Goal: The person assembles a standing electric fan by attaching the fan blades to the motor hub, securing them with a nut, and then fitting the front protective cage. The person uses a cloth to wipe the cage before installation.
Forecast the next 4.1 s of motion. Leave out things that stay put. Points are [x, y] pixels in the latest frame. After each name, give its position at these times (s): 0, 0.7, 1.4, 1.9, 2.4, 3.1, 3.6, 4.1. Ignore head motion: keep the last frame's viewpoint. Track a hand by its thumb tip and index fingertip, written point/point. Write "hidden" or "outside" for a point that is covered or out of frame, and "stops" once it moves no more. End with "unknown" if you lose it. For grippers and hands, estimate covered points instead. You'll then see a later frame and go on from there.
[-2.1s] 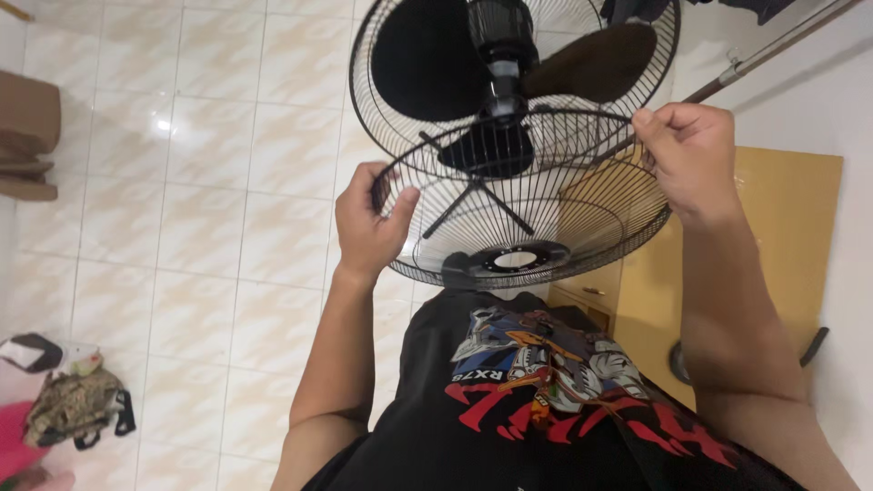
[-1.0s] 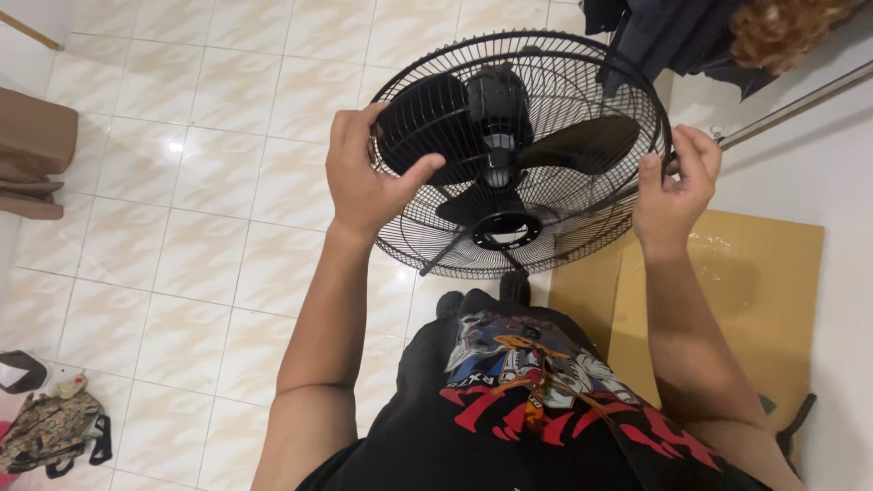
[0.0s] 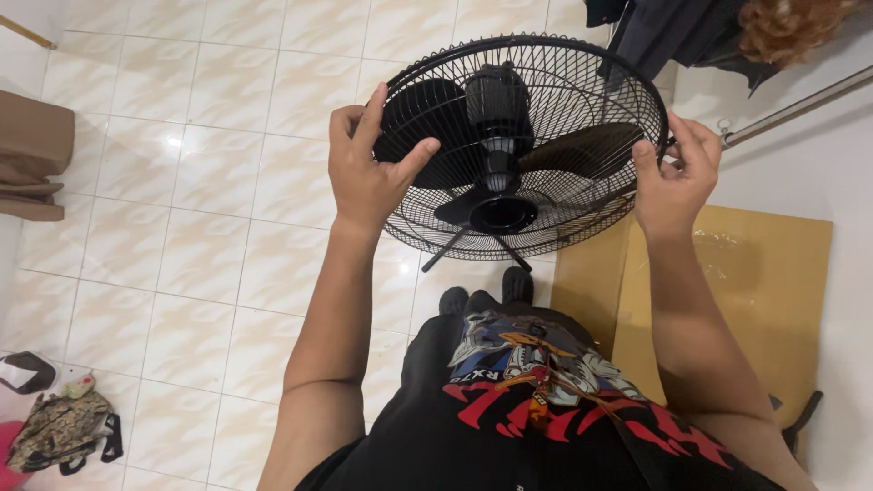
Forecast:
black wire front fan cage: [516, 157] [517, 156] [516, 153] [508, 148] [519, 149] [507, 146] [509, 140] [503, 138]
black standing electric fan: [501, 153] [501, 153] [501, 153] [501, 153] [517, 165] [502, 162] [487, 158] [460, 163]
left hand: [441, 147]/[384, 86] [440, 154]/[383, 85] [444, 150]/[384, 92] [526, 146]/[450, 38] [551, 124]/[484, 38] [483, 142]/[441, 87] [387, 206]/[415, 189] [397, 184]/[393, 160]
right hand: [634, 141]/[668, 114] [634, 141]/[667, 113] [643, 135]/[668, 116] [641, 124]/[658, 110] [544, 135]/[611, 46] [549, 135]/[623, 45] [559, 132]/[634, 41] [568, 124]/[615, 39]

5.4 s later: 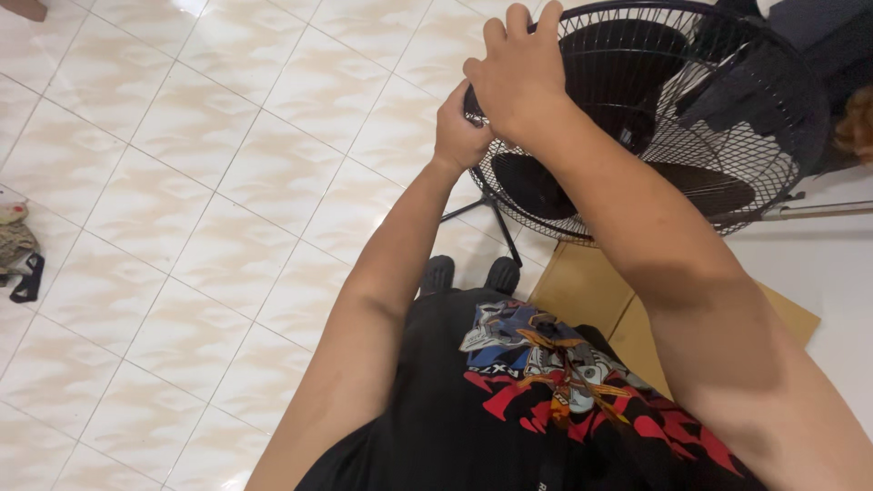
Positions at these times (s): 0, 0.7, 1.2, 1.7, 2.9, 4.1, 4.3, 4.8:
black wire front fan cage: [634, 130] [643, 124] [629, 129] [643, 138] [640, 114] [609, 69] [609, 73] [628, 81]
black standing electric fan: [621, 139] [619, 134] [618, 135] [640, 144] [628, 119] [587, 59] [583, 63] [598, 67]
left hand: [510, 117]/[491, 80] [519, 123]/[474, 53] [500, 112]/[468, 59] [533, 134]/[494, 53] [521, 153]/[512, 95] [563, 154]/[512, 119] [572, 160]/[519, 130] [598, 180]/[544, 120]
right hand: [499, 102]/[485, 72] [570, 168]/[636, 102] [726, 176]/[746, 169] [724, 201]/[775, 163] [755, 135]/[761, 117] outside outside [636, 119]/[662, 89]

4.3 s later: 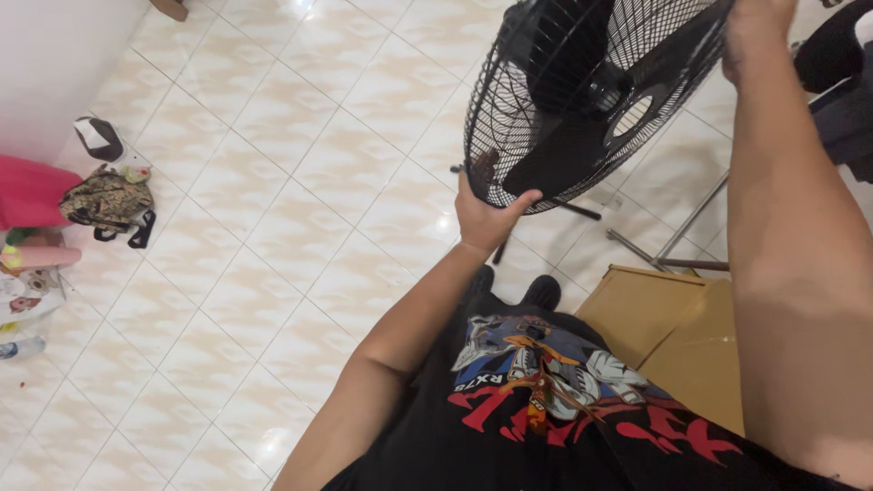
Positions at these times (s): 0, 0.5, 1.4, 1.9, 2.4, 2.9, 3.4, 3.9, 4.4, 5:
black wire front fan cage: [611, 90] [612, 108] [581, 168] [572, 170] [584, 170] [583, 151] [583, 147] [583, 127] [585, 100] [638, 83]
black standing electric fan: [580, 79] [578, 92] [540, 141] [535, 139] [544, 136] [547, 118] [555, 115] [558, 105] [558, 85] [616, 68]
left hand: [540, 193]/[491, 157] [565, 217]/[505, 152] [496, 229]/[497, 226] [487, 229]/[492, 228] [488, 232]/[492, 230] [516, 258]/[498, 199] [541, 218]/[501, 167] [556, 165]/[522, 129] [570, 94]/[528, 60] [618, 46]/[570, 8]
right hand: outside [629, 147]/[665, 113] [502, 237]/[508, 239] [495, 242]/[502, 246] [496, 244]/[504, 239] [586, 225]/[581, 229] [582, 203]/[559, 196] [583, 182]/[554, 184] [598, 136]/[558, 153] [632, 119]/[575, 136]

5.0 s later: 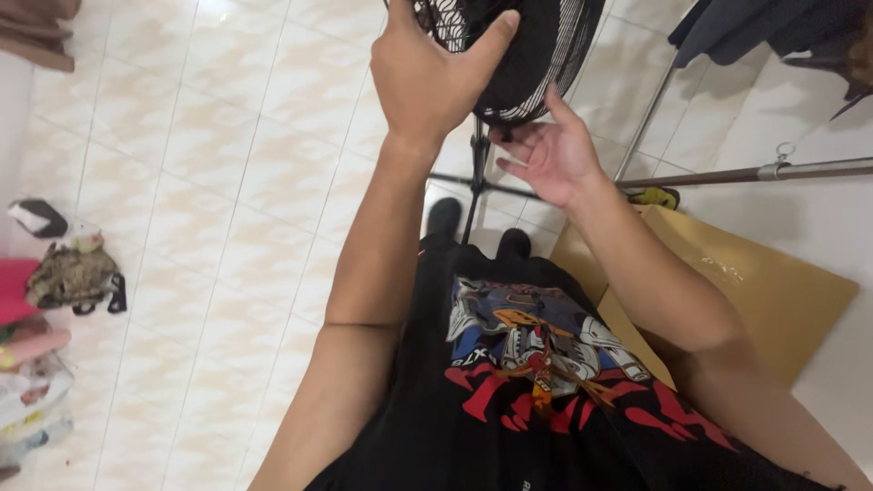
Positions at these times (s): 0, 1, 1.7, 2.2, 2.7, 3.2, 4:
black wire front fan cage: [546, 48] outside outside outside outside outside outside
black standing electric fan: [516, 38] outside outside outside outside outside outside
left hand: [504, 18]/outside [599, 52]/outside [587, 14]/outside [583, 18]/outside [589, 31]/outside outside outside
right hand: [554, 85]/[502, 119] [616, 51]/[547, 92] [547, 96]/[552, 79] [552, 89]/[620, 45] [556, 104]/outside [562, 75]/outside [593, 58]/[571, 59]

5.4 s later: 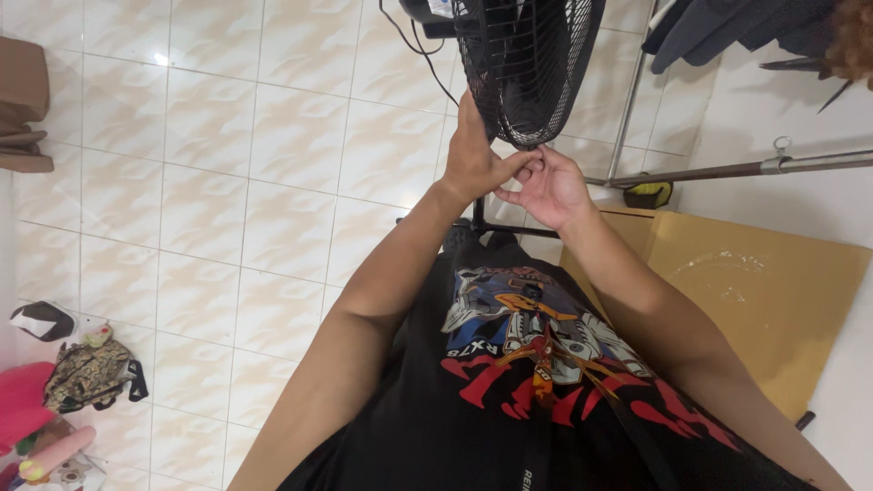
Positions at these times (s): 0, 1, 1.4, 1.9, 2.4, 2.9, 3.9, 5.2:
black wire front fan cage: [552, 57] [519, 58] [522, 55] [525, 47] [528, 46] [533, 47] [559, 29] [615, 7]
black standing electric fan: [507, 41] [470, 43] [472, 38] [476, 27] [481, 26] [484, 24] [505, 4] outside
left hand: [534, 158]/[480, 81] [516, 128]/[468, 75] [519, 123]/[464, 66] [524, 127]/[471, 66] [528, 132]/[473, 70] [530, 136]/[478, 72] [543, 139]/[508, 71] [573, 132]/[542, 47]
right hand: [541, 142]/[537, 154] [513, 152]/[515, 152] [516, 146]/[514, 152] [521, 137]/[518, 152] [523, 145]/[522, 156] [525, 147]/[523, 160] [529, 147]/[524, 157] [648, 89]/[645, 89]

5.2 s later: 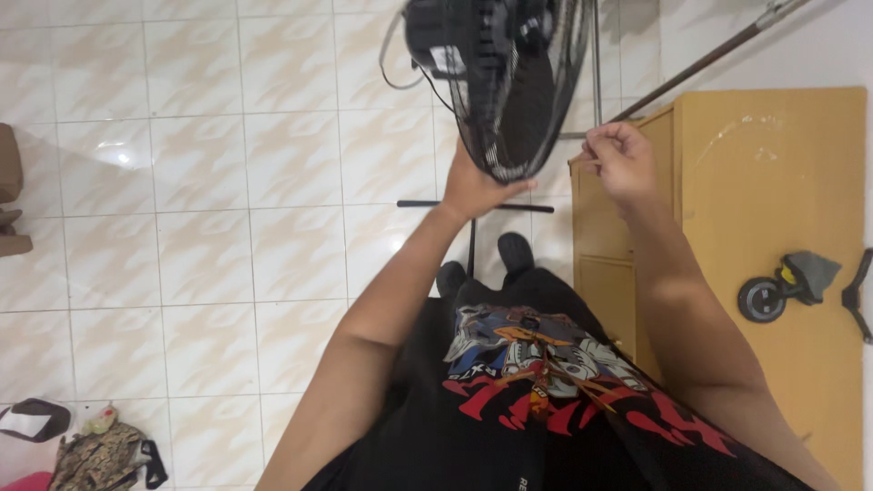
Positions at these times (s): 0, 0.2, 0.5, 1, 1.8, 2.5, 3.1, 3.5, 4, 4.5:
black wire front fan cage: [548, 75] [591, 74] [601, 71] [597, 71] [489, 102] [477, 112] [443, 121] [437, 113] [423, 115] [416, 113]
black standing electric fan: [502, 57] [542, 60] [553, 63] [563, 56] [474, 112] [469, 126] [445, 138] [441, 131] [432, 130] [423, 132]
left hand: [534, 187]/[490, 116] [535, 212]/[513, 147] [538, 215]/[517, 146] [513, 195]/[509, 118] [388, 223]/[380, 152] [373, 201]/[369, 167] [334, 146]/[299, 127] [561, 132]/[592, 28] [547, 131]/[552, 58] [549, 132]/[548, 63]
right hand: [596, 133]/[594, 132] [619, 104]/[616, 90] [617, 114]/[618, 99] [614, 103]/[623, 92] [596, 65]/[614, 29] [596, 131]/[634, 101] [553, 122]/[608, 70] [543, 117]/[603, 59] [548, 124]/[583, 63] [550, 125]/[571, 67]

